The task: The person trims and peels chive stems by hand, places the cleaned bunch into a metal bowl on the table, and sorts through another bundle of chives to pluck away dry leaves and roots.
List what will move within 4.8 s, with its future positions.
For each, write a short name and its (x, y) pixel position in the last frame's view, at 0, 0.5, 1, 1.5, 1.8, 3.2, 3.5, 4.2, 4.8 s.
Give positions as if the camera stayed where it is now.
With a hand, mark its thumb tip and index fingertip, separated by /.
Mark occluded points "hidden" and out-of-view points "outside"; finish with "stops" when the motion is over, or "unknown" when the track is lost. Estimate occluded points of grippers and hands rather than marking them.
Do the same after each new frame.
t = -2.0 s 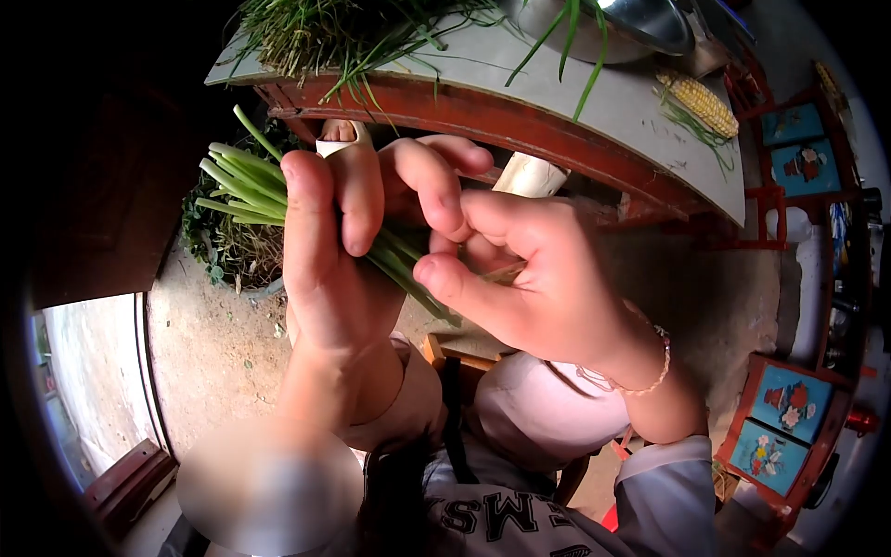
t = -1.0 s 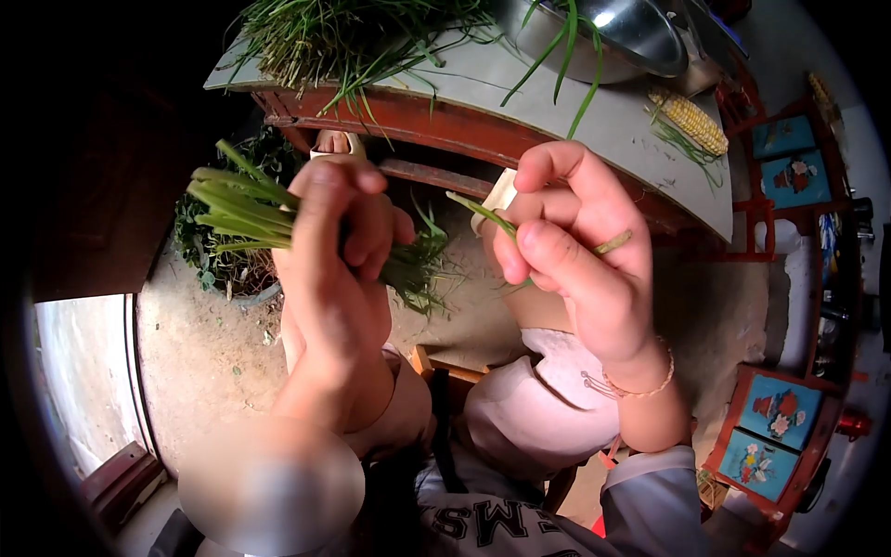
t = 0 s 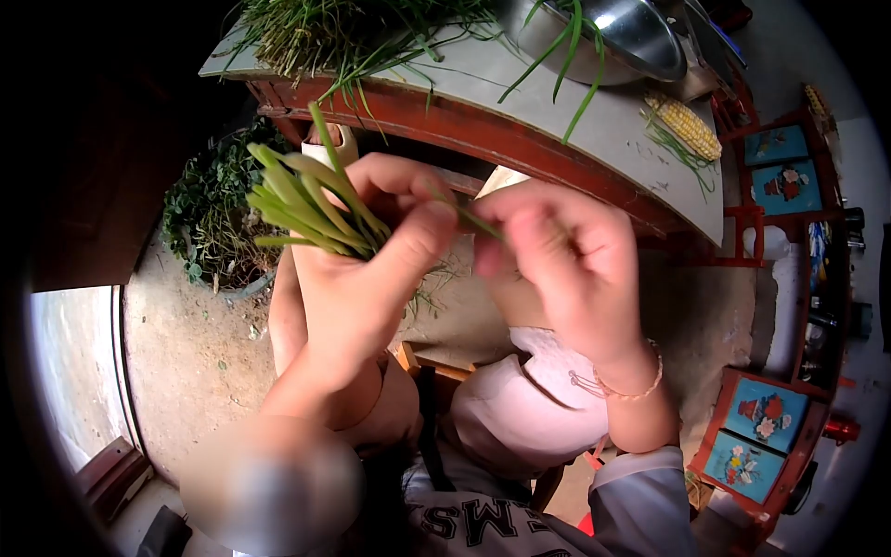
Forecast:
bunch of trimmed chives: (355, 244) (350, 228) (374, 234) (370, 218) (406, 240) (420, 240) (425, 234) (334, 231) (368, 254)
single chive stalk: (480, 223) (451, 216) (470, 213) hidden hidden hidden hidden hidden hidden
single chive stalk: (568, 244) (597, 237) (568, 239) (512, 241) (507, 228) (481, 227) (498, 294) (498, 254) (487, 235)
left hand: (447, 217)/(434, 195) (412, 182)/(405, 171) (456, 209)/(448, 199) (434, 182)/(433, 178) (488, 220)/(483, 206) (452, 219)/(450, 205) (434, 197)/(416, 173) (404, 189)/(402, 170) (476, 232)/(464, 226)
right hand: (497, 223)/(482, 224) (560, 170)/(530, 179) (488, 226)/(489, 223) (505, 235)/(483, 156) (504, 230)/(509, 167) (478, 242)/(493, 240) (483, 266)/(492, 266) (496, 255)/(490, 256) (491, 251)/(484, 253)

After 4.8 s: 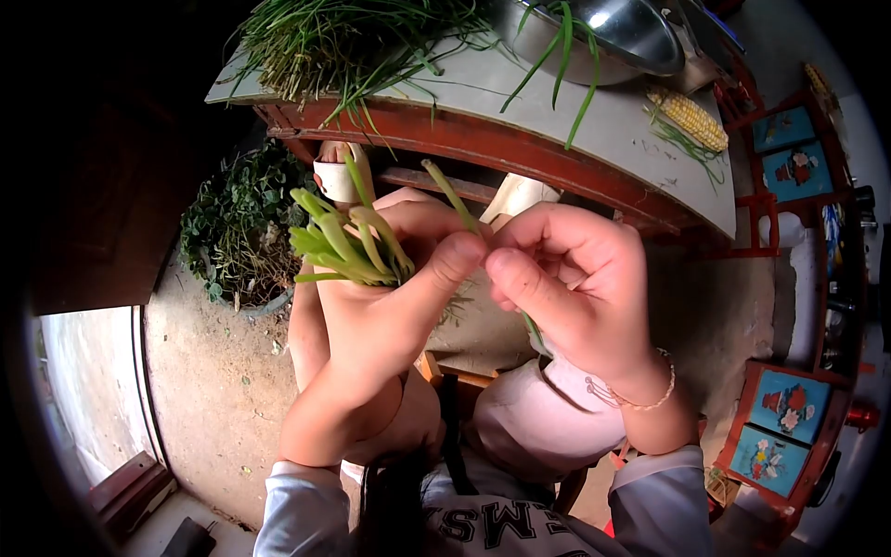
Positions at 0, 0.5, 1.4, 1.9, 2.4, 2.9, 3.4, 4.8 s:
bunch of trimmed chives: (379, 272) (387, 273) (315, 212) (353, 240) (355, 256) (364, 257) (393, 253) (440, 255)
single chive stalk: (490, 248) (492, 261) (504, 263) (491, 250) (487, 247) (498, 240) (497, 245) (515, 230)
left hand: (480, 246)/(468, 240) (471, 245)/(464, 245) (356, 160)/(350, 152) (427, 203)/(427, 194) (449, 234)/(437, 219) (455, 243)/(444, 231) (466, 248)/(464, 240) (527, 283)/(512, 204)
right hand: (494, 263)/(489, 264) (502, 266)/(494, 277) (503, 268)/(506, 280) (496, 260)/(506, 267) (492, 258)/(503, 256) (511, 248)/(520, 251) (510, 238)/(518, 238) (518, 222)/(516, 209)

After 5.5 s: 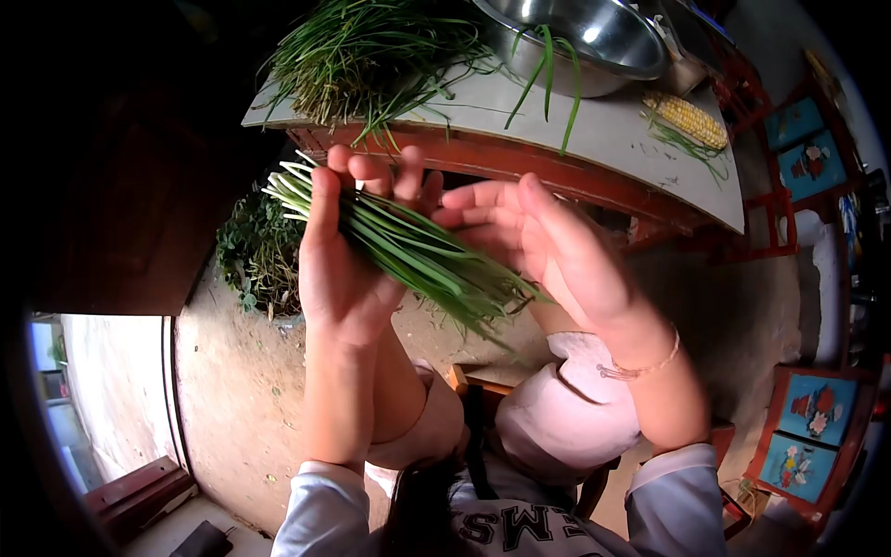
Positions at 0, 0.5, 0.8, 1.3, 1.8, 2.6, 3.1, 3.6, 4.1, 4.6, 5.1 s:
bunch of trimmed chives: (397, 244) (358, 281) (361, 287) (335, 292) (283, 361) outside outside outside outside outside outside
left hand: (316, 170)/(333, 153) (268, 193)/(241, 206) (250, 201)/(221, 202) (251, 225)/(216, 202) (320, 349)/(312, 239) outside outside outside outside (529, 516)/(507, 522) (518, 506)/(501, 502)
right hand: (537, 166)/(455, 204) (542, 215)/(468, 249) (512, 290)/(489, 288) (552, 265)/(544, 264) (744, 402)/(634, 312) unknown

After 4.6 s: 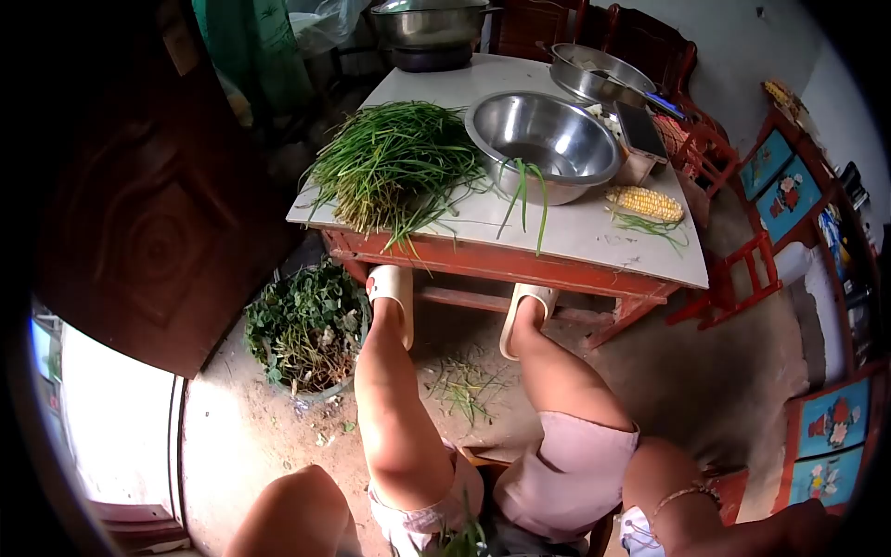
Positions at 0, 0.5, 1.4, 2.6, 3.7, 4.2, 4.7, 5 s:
bunch of trimmed chives: (462, 540) (489, 530) (459, 534) (277, 482) (413, 411) (399, 344) (369, 343) (395, 344)
single chive stalk: (645, 226) (645, 226) (645, 226) (645, 226) (645, 226) (637, 215) (602, 239) (471, 302)
left hand: (510, 420)/(499, 427) (503, 412)/(495, 418) (498, 451)/(496, 452) outside/(266, 550) (331, 492)/(299, 439) (351, 303)/(367, 300) (374, 316)/(381, 304) (436, 319)/(424, 299)
right hand: (585, 523)/(552, 487) (531, 496)/(501, 469) (611, 531)/(590, 522) unknown

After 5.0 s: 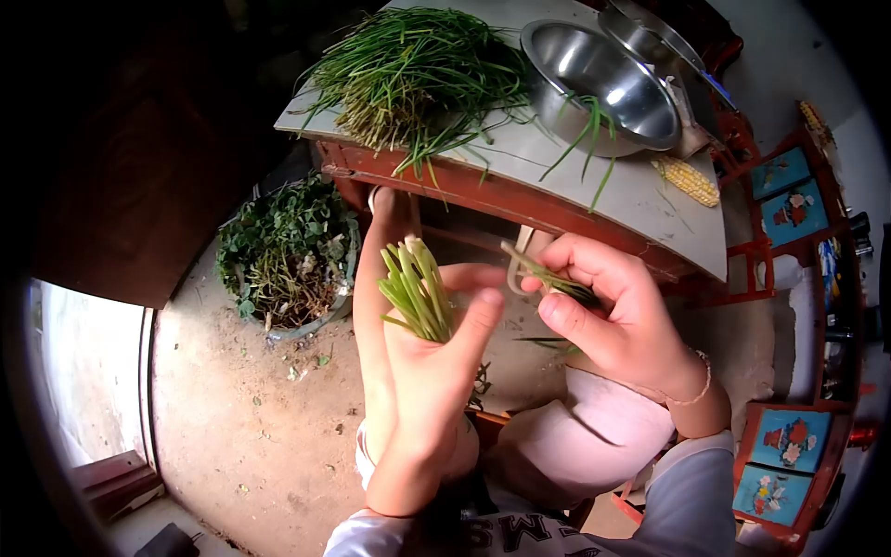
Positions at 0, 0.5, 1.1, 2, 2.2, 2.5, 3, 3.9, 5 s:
bunch of trimmed chives: (432, 323) (455, 327) (454, 323) (424, 320) (424, 316) (424, 320) (442, 332) (441, 331) (465, 331)
single chive stalk: (554, 281) (526, 282) (521, 292) (473, 293) (474, 293) (474, 292) (515, 304) (534, 334) (530, 313)
single chive stalk: (568, 285) (538, 293) (547, 294) (567, 269) (564, 270) (562, 273) (563, 303) (563, 316) (574, 317)
left hand: (497, 295)/(478, 262) (519, 306)/(509, 290) (510, 303)/(501, 288) (464, 290)/(444, 265) (460, 288)/(446, 263) (459, 289)/(445, 264) (509, 311)/(480, 287) (482, 296)/(478, 292) (529, 312)/(524, 306)
right hand: (544, 299)/(537, 283) (527, 309)/(526, 297) (540, 297)/(535, 305) (567, 265)/(555, 274) (556, 272)/(552, 271) (554, 268)/(535, 276) (513, 323)/(517, 316) (528, 336)/(545, 342) (542, 329)/(544, 334)

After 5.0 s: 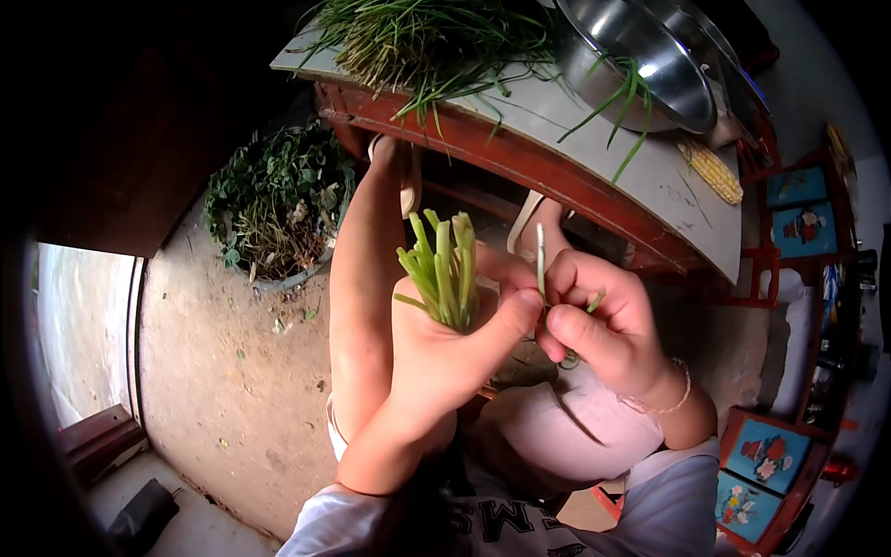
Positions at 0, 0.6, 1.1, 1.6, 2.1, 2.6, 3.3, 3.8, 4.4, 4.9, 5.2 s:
bunch of trimmed chives: (452, 309) (437, 311) (443, 317) (445, 320) (405, 299) (414, 283) (454, 284) (400, 291) (398, 303) (371, 304) (373, 311)
single chive stalk: (544, 304) (538, 303) (541, 297) (552, 313) (556, 315) (568, 304) (524, 303) hidden hidden hidden hidden
single chive stalk: (590, 308) (593, 319) (594, 314) (607, 315) (610, 309) (614, 288) (578, 289) (576, 285) (574, 293) (571, 312) (569, 314)
left hand: (536, 295)/(531, 287) (519, 299)/(517, 288) (523, 295)/(528, 283) (527, 312)/(538, 297) (466, 276)/(457, 273) (490, 251)/(488, 241) (497, 237)/(536, 260) (297, 223)/(318, 234) (295, 222)/(299, 257) (254, 230)/(259, 262) (244, 236)/(247, 266)
right hand: (549, 318)/(551, 323) (536, 315)/(549, 316) (538, 306)/(550, 315) (553, 318)/(550, 339) (556, 321)/(558, 338) (571, 293)/(562, 324) (540, 288)/(516, 303) (542, 290)/(524, 318) (540, 297)/(522, 322) (531, 328)/(517, 330) (533, 333)/(516, 332)

